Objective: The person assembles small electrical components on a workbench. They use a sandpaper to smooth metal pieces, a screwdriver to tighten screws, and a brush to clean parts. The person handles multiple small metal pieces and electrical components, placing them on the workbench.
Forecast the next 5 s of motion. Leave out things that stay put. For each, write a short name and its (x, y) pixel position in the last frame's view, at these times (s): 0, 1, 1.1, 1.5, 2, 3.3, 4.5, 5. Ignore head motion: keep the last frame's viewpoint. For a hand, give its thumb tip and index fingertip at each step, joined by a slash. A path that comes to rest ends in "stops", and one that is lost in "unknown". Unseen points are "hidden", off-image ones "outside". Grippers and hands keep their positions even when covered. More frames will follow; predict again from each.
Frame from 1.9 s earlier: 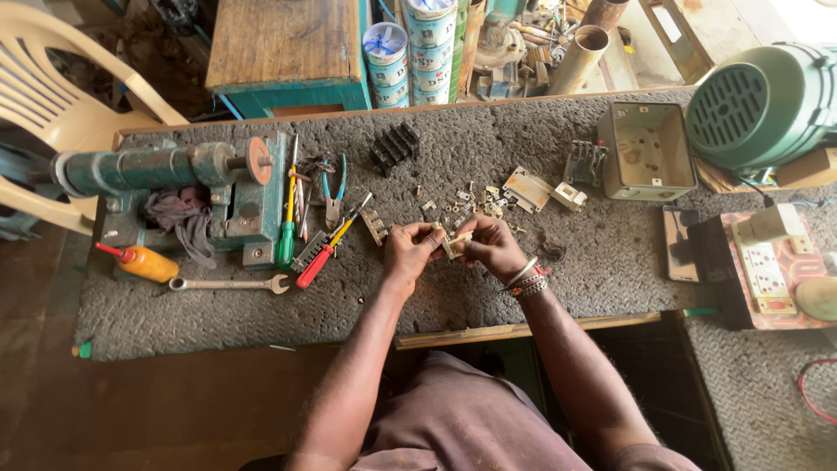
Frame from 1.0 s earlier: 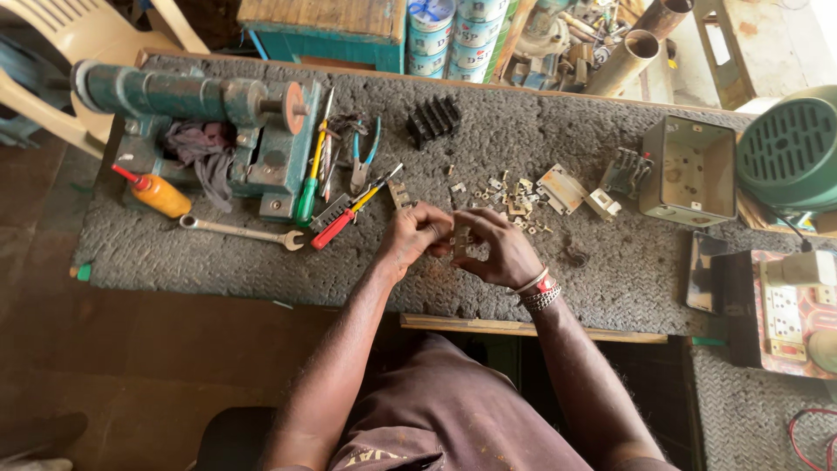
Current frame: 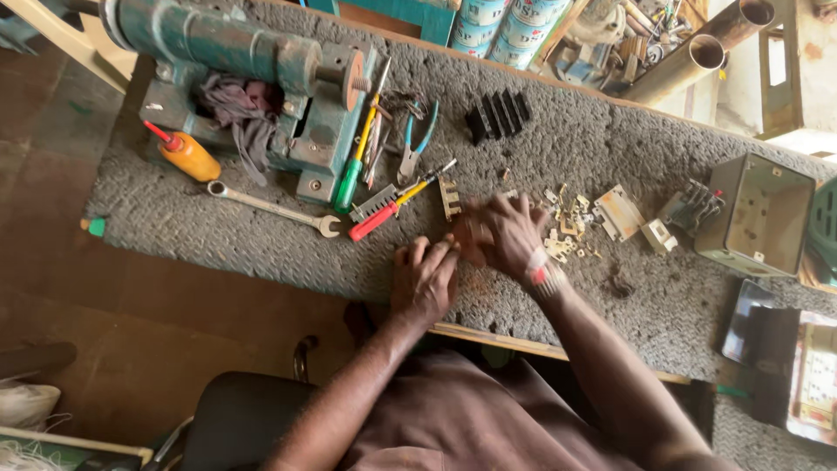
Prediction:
rectangular laminated metal core piece: (473, 235) (475, 254) (470, 225) (476, 255) (467, 235) (472, 239) (539, 263) (537, 274)
left hand: (450, 270)/(455, 243) (446, 267)/(446, 247) (445, 272)/(446, 251) (444, 271)/(447, 248) (448, 275)/(449, 252) (445, 285)/(448, 259) (436, 262)/(438, 243) (433, 262)/(434, 242)
right hand: (480, 253)/(468, 212) (471, 258)/(464, 220) (483, 249)/(469, 213) (473, 259)/(465, 212) (471, 254)/(466, 212) (470, 267)/(463, 221) (580, 275)/(513, 246) (579, 275)/(515, 264)

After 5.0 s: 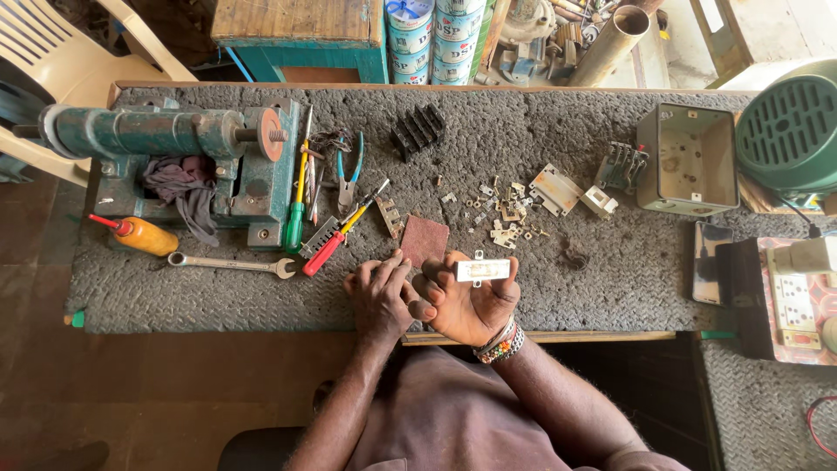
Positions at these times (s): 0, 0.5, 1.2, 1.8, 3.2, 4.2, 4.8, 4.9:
rectangular laminated metal core piece: (481, 270) (436, 246) (437, 240) (432, 249) (435, 237) (443, 256) stops
right hand: (522, 261)/(456, 265) (434, 270)/(428, 220) (435, 252)/(433, 235) (439, 253)/(433, 243) (433, 258)/(437, 237) (444, 275)/(445, 249) (449, 283)/(429, 244) (444, 284)/(427, 247)

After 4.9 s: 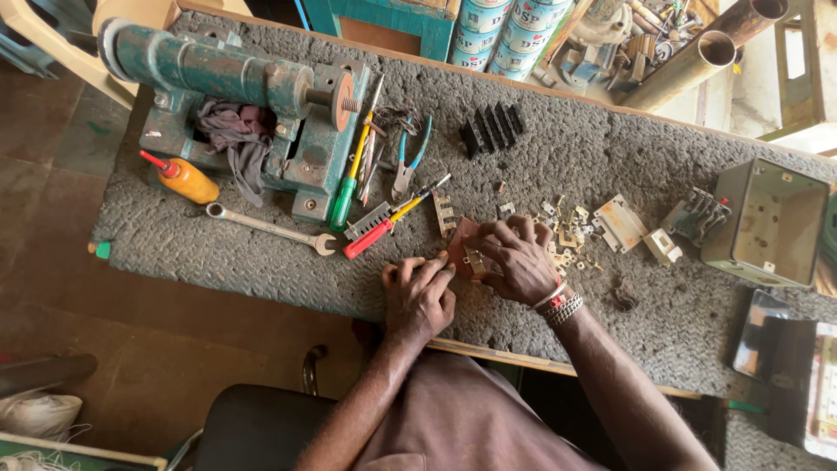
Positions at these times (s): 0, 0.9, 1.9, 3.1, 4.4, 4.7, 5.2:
right hand: (474, 287)/(467, 246) (480, 289)/(469, 241) (487, 277)/(469, 230) (483, 284)/(464, 245) (457, 271)/(451, 225) (471, 272)/(467, 226) (477, 274)/(471, 235)

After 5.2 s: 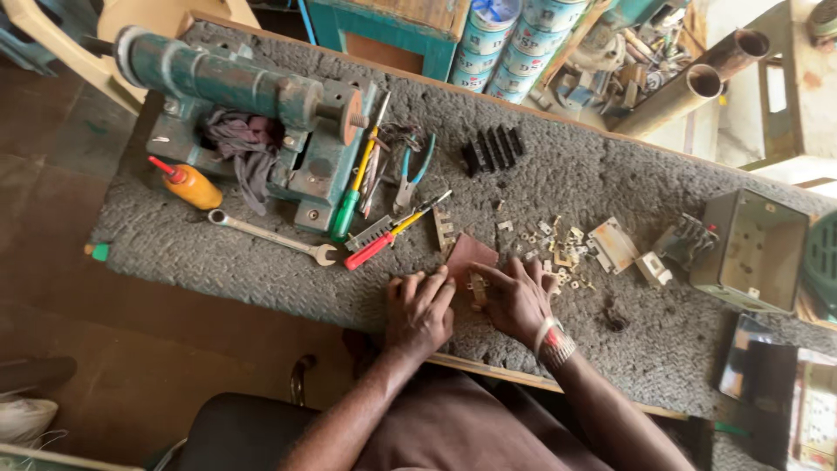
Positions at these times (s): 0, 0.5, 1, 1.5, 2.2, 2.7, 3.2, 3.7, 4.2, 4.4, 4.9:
rectangular laminated metal core piece: (479, 290) (459, 259) (466, 274) (472, 287) (476, 299) (464, 263) (459, 241) (506, 234) (562, 326) (549, 333) (539, 324)
reddish-brown sandpaper with gray back: (471, 260) (456, 274) (469, 262) (472, 264) (472, 263) (462, 271) (466, 272) (466, 254) stops
left hand: (445, 304)/(448, 280) (443, 308)/(448, 287) (443, 307)/(448, 285) (441, 308)/(448, 286) (439, 307)/(445, 283) (445, 309)/(449, 285) (438, 299)/(444, 276) (433, 286)/(443, 264) (428, 291)/(435, 267) (430, 286)/(434, 267) (439, 290)/(434, 269)
right hand: (472, 291)/(468, 252) (459, 291)/(467, 253) (471, 287)/(463, 242) (468, 296)/(466, 257) (469, 299)/(464, 262) (466, 287)/(466, 248) (451, 264)/(452, 224) (505, 232)/(497, 203) (598, 323)/(535, 316) (587, 316)/(522, 324) (577, 308)/(513, 318)

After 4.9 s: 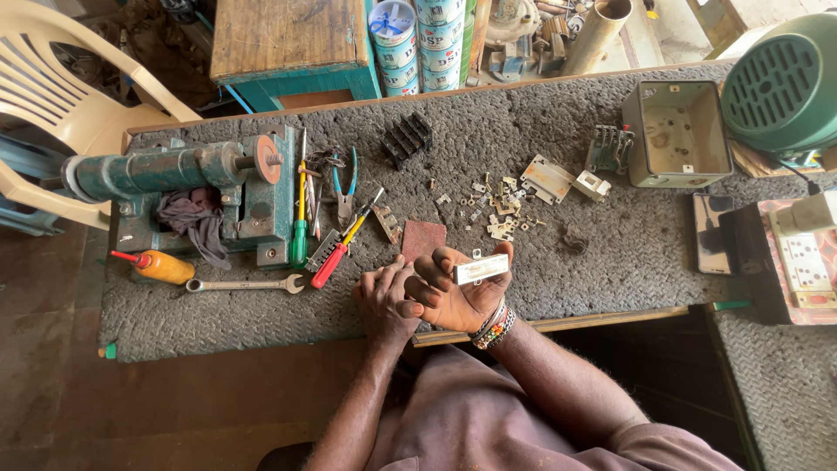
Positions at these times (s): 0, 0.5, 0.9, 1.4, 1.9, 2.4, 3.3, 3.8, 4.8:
rectangular laminated metal core piece: (481, 268) (474, 265) (458, 258) (420, 272) (416, 268) (404, 265) (439, 256) (449, 260) (451, 274)
reddish-brown sandpaper with gray back: (422, 239) (422, 239) (422, 239) (422, 239) (419, 236) (448, 228) (498, 243) (456, 250) (462, 261)
left hand: (420, 282)/(410, 265) (418, 285)/(410, 265) (413, 283)/(410, 266) (425, 287)/(406, 257) (421, 278)/(409, 261) (410, 272)/(397, 259) (443, 264)/(431, 254) (448, 278)/(427, 249) (448, 289)/(420, 251)
right hand: (514, 242)/(452, 271) (504, 240)/(442, 267) (476, 233)/(440, 250) (430, 255)/(420, 256) (427, 249)/(426, 202) (442, 230)/(445, 208) (492, 247)/(490, 238) (464, 261)/(459, 248) (468, 274)/(463, 267)

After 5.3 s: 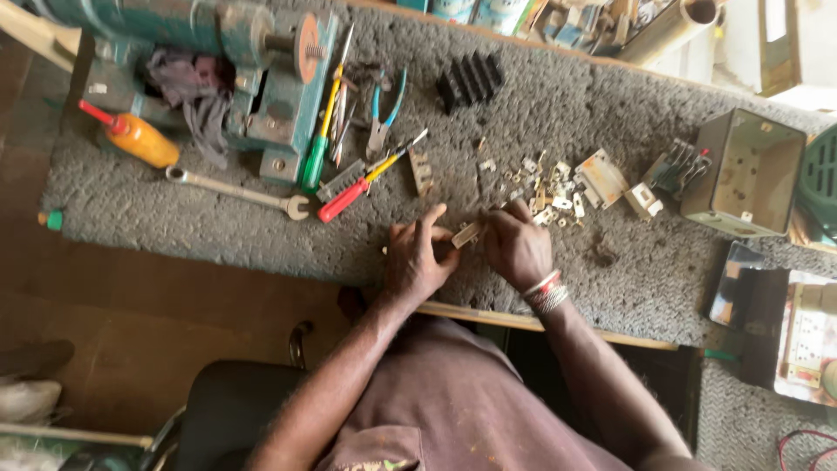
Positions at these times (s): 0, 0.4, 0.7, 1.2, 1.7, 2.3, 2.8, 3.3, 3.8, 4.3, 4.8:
rectangular laminated metal core piece: (466, 235) (470, 228) (463, 236) (471, 233) (461, 225) (458, 225) (455, 216) (462, 212) (464, 211) stops
reddish-brown sandpaper with gray back: (493, 221) (468, 245) (483, 228) (492, 222) (555, 241) (559, 234) (569, 226) stops
green-handled screwdriver with yellow shaft: (326, 116) (326, 116) (326, 116) (326, 116) (326, 116) (326, 116) (326, 116) (326, 116) (329, 117) (406, 107) (543, 242)
left hand: (454, 248)/(442, 205) (459, 252)/(440, 206) (456, 248)/(442, 205) (458, 249)/(442, 205) (449, 241)/(435, 208) (446, 242)/(433, 210) (449, 234)/(445, 207) (458, 227)/(452, 207) (469, 232)/(454, 219) (460, 226)/(456, 206) (461, 236)/(449, 196)
right hand: (480, 230)/(478, 224) (470, 246)/(465, 239) (478, 236)/(468, 227) (484, 233)/(476, 227) (548, 234)/(553, 225) (534, 248)/(566, 220) (462, 191)/(473, 156) (356, 78)/(338, 61) (318, 103)/(323, 95) (411, 92)/(406, 57) (541, 258)/(520, 209)

